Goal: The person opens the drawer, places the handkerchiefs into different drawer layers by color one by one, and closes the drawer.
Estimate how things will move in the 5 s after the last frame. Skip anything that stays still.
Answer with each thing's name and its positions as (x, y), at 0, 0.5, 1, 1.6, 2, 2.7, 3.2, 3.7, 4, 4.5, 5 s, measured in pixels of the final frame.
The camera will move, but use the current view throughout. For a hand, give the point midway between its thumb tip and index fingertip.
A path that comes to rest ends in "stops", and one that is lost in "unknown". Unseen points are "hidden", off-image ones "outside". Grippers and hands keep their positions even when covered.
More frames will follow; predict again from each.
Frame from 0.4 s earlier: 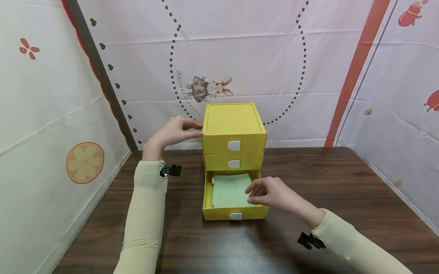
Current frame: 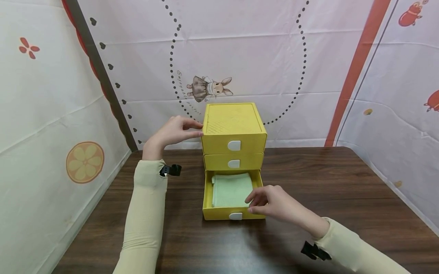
yellow drawer with white handle: (235, 212) (235, 212) (235, 212) (235, 212) (235, 212) (235, 206) (235, 200) (234, 192) (234, 188) (233, 185) (233, 182)
right hand: (245, 209) (246, 218) (243, 226) (240, 228) (239, 227) (239, 219) (239, 211) (237, 202) (236, 198) (236, 194) (235, 190)

